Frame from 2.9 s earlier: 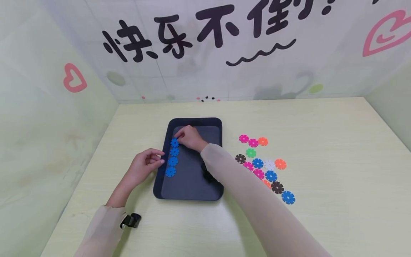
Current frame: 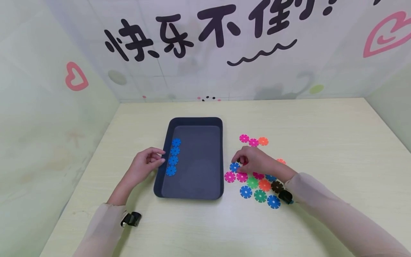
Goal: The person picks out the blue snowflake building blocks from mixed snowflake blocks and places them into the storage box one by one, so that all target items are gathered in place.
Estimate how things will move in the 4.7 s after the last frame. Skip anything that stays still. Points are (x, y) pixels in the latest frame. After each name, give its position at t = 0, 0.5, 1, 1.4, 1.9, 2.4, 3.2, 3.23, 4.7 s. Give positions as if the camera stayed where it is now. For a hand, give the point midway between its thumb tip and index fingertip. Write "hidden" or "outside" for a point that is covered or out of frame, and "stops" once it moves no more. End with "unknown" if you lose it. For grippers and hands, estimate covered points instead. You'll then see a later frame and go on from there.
blue snowflake block: (234, 167) (235, 167) (236, 167) (235, 168) (233, 167) (229, 161) (210, 150) (208, 150) (178, 132)
right hand: (236, 169) (236, 169) (236, 169) (235, 169) (232, 167) (228, 159) (208, 147) (207, 147) (178, 128)

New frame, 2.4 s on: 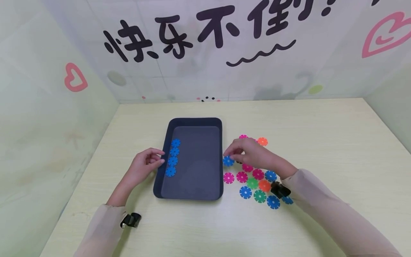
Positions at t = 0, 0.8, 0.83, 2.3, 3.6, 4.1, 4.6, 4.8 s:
blue snowflake block: (229, 161) (209, 151) (208, 150) (177, 133) stops
right hand: (227, 159) (207, 148) (207, 147) (178, 128) stops

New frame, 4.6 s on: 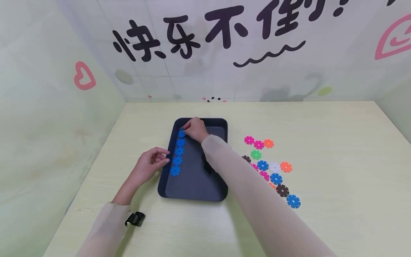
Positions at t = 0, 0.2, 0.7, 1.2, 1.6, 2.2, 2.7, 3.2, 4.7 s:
right hand: (183, 130) (183, 130) (184, 127) (184, 120) (203, 124) (232, 145) (247, 175) (250, 198) (250, 199)

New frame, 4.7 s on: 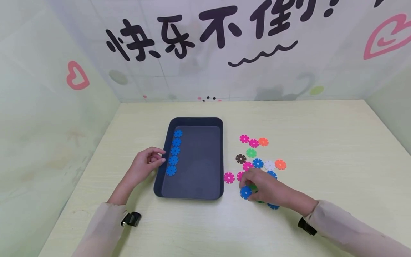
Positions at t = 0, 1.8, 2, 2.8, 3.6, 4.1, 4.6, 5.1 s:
blue snowflake block: (245, 192) (224, 178) (220, 175) (202, 171) (188, 168) (184, 171) stops
right hand: (245, 196) (224, 180) (220, 178) (200, 172) (186, 167) (182, 167) stops

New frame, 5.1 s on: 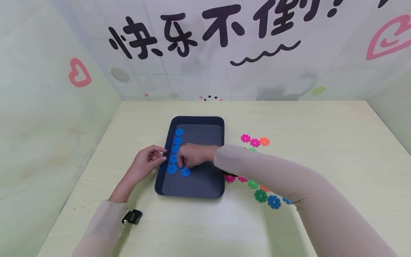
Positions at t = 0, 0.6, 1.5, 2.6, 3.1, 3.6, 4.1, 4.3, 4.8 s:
blue snowflake block: (288, 201) (288, 201) (288, 201) (288, 201) (289, 196) (290, 197) (289, 197) (289, 196) (277, 188)
right hand: (183, 167) (194, 163) (262, 181) (291, 198) (291, 199) (291, 201) (293, 199) (292, 196) (279, 189)

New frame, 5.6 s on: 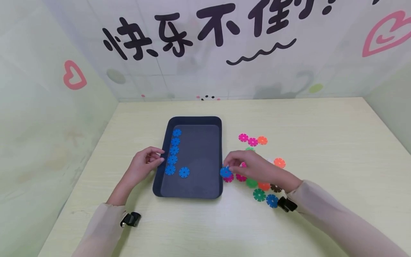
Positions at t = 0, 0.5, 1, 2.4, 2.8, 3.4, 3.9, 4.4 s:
blue snowflake block: (225, 172) (205, 165) (192, 156) (185, 159) stops
right hand: (227, 171) (204, 163) (191, 153) (182, 155) (183, 156) (183, 151) (206, 157) (239, 175)

